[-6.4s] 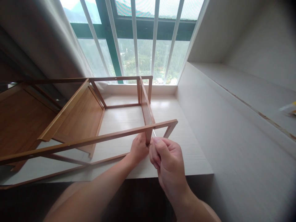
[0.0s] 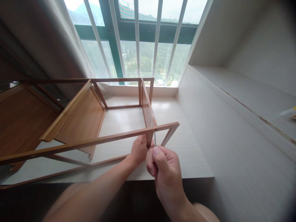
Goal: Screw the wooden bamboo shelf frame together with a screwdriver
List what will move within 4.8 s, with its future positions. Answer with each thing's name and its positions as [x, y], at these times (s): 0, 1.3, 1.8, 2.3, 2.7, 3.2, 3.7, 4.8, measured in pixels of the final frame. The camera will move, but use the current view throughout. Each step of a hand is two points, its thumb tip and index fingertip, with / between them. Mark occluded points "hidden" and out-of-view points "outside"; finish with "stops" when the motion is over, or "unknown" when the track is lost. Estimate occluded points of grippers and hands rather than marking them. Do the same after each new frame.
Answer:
right hand: [155, 147]/[158, 172] [159, 144]/[161, 164] [167, 143]/[161, 164] [166, 142]/[161, 165] [165, 144]/[158, 166] [161, 145]/[159, 170] [158, 145]/[157, 167] [161, 142]/[161, 165]

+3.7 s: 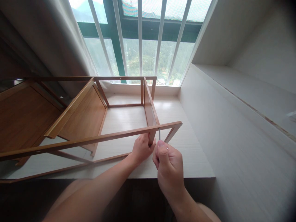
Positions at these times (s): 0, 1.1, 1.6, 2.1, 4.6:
right hand: [161, 144]/[160, 166] [164, 141]/[164, 164] [167, 142]/[170, 163] [170, 143]/[168, 168] [170, 145]/[169, 171]

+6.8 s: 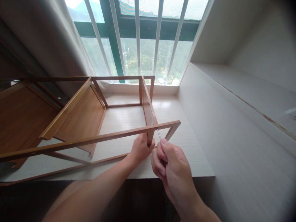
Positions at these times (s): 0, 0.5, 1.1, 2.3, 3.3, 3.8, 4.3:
right hand: [163, 140]/[166, 164] [163, 143]/[167, 166] [166, 142]/[167, 166] [156, 145]/[158, 162] [166, 139]/[170, 161] [167, 142]/[174, 164] [162, 142]/[163, 166]

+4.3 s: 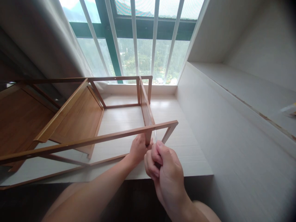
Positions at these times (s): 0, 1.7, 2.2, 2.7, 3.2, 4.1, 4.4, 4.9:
right hand: [159, 143]/[160, 166] [159, 140]/[163, 162] [161, 140]/[163, 163] [156, 142]/[158, 166] [154, 142]/[159, 163] [163, 139]/[163, 162] [164, 138]/[160, 162] [157, 141]/[159, 161]

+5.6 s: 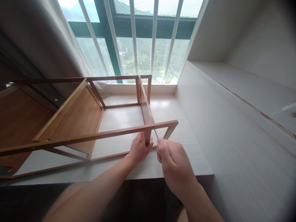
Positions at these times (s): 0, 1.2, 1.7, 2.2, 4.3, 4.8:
small metal screwdriver: [157, 136] [156, 136] [158, 137] [150, 143] hidden hidden
right hand: [158, 141]/[163, 160] [156, 143]/[159, 158] [161, 139]/[164, 160] [152, 151]/[155, 168] outside outside

